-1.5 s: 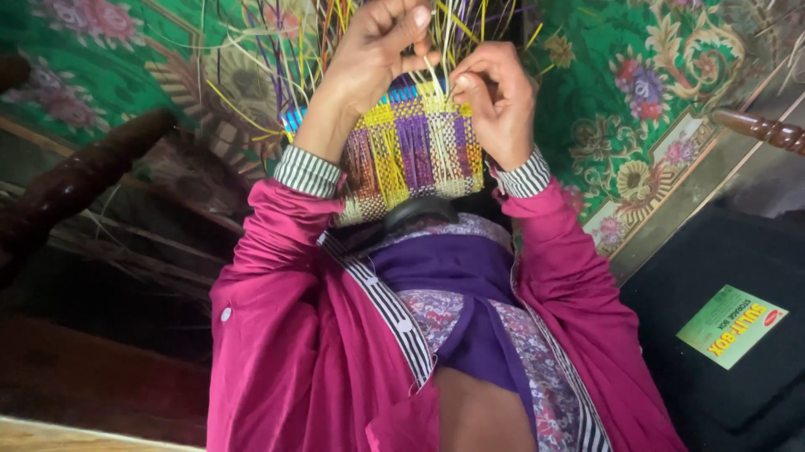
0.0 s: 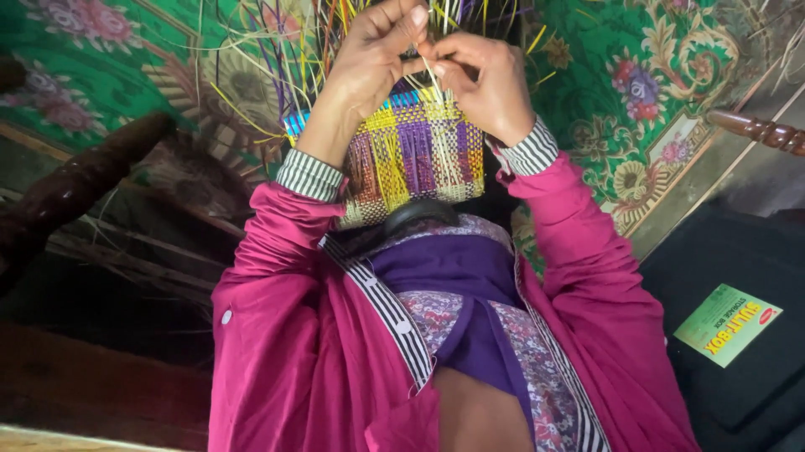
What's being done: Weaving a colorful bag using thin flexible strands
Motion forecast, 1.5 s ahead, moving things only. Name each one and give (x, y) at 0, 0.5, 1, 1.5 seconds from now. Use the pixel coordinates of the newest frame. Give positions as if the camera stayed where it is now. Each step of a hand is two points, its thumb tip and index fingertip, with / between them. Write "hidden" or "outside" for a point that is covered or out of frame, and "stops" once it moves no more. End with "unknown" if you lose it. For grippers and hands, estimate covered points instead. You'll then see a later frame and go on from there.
left hand: (420, 16)/(426, 22) (435, 66)/(437, 63) (429, 65)/(430, 63) (430, 68)/(435, 70)
right hand: (443, 69)/(434, 55) (440, 117)/(457, 70) (447, 87)/(447, 85) (444, 92)/(443, 83)

